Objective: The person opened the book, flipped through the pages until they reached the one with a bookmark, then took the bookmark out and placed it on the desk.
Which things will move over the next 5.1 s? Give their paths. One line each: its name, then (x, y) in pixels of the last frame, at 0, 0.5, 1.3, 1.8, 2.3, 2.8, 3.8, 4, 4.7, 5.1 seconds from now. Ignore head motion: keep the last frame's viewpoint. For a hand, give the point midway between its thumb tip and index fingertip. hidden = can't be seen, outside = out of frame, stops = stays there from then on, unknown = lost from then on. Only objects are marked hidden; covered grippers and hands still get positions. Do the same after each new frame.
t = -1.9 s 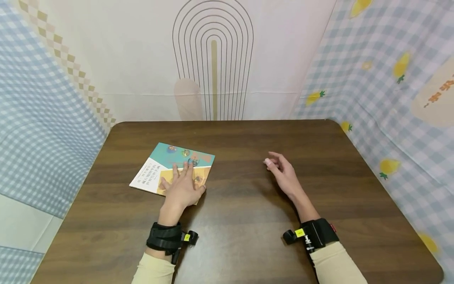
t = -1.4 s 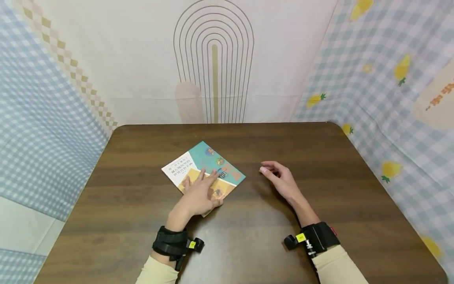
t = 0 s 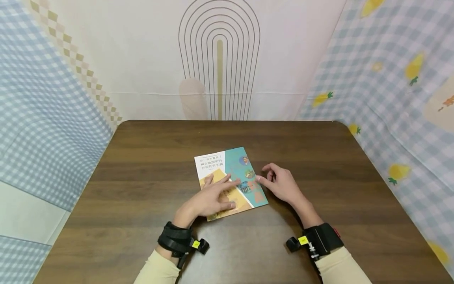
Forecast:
teal and yellow picture book: (230, 182) (235, 186) (240, 189) stops
left hand: (240, 192) (243, 195) (210, 169) (216, 176) (219, 178) (216, 175) (229, 182) (229, 183) (234, 181) (238, 186)
right hand: (260, 175) (262, 180) (264, 183) (265, 184) (268, 182) (267, 178) (265, 174) (264, 173) (259, 165) (253, 166)

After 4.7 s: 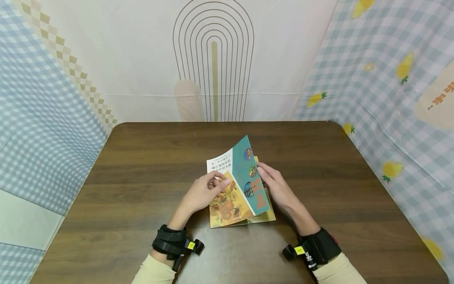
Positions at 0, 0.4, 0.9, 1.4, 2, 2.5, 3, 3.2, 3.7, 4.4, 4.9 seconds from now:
teal and yellow picture book: (238, 187) (238, 187) (237, 188) (238, 189) (237, 188) (227, 188) (220, 187) (224, 185) (228, 184) stops
left hand: (230, 182) (235, 186) (236, 188) (238, 184) (228, 178) (195, 152) (190, 157) (194, 160) (198, 168) (218, 175) (217, 176)
right hand: (255, 165) (249, 166) (241, 172) (236, 178) (244, 171) (252, 176) (259, 177) (265, 176) (271, 174) (271, 172) unknown

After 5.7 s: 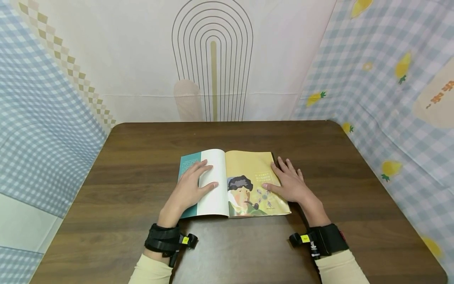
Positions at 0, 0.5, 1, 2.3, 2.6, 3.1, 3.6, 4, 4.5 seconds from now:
right hand: (269, 173) (267, 172) (273, 159) (272, 163) (272, 163) (272, 162) (273, 157) stops

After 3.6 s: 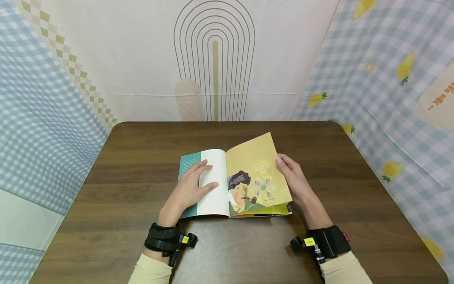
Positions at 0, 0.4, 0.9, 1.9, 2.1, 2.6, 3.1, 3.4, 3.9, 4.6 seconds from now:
right hand: (274, 157) (274, 156) (276, 156) (276, 156) (276, 156) (276, 156) (275, 156) (275, 159) (263, 167) (231, 189)

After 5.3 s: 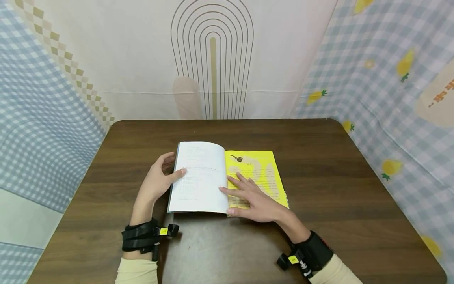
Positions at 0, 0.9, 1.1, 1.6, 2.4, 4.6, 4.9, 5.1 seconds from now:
left hand: (182, 160) (203, 170) unknown

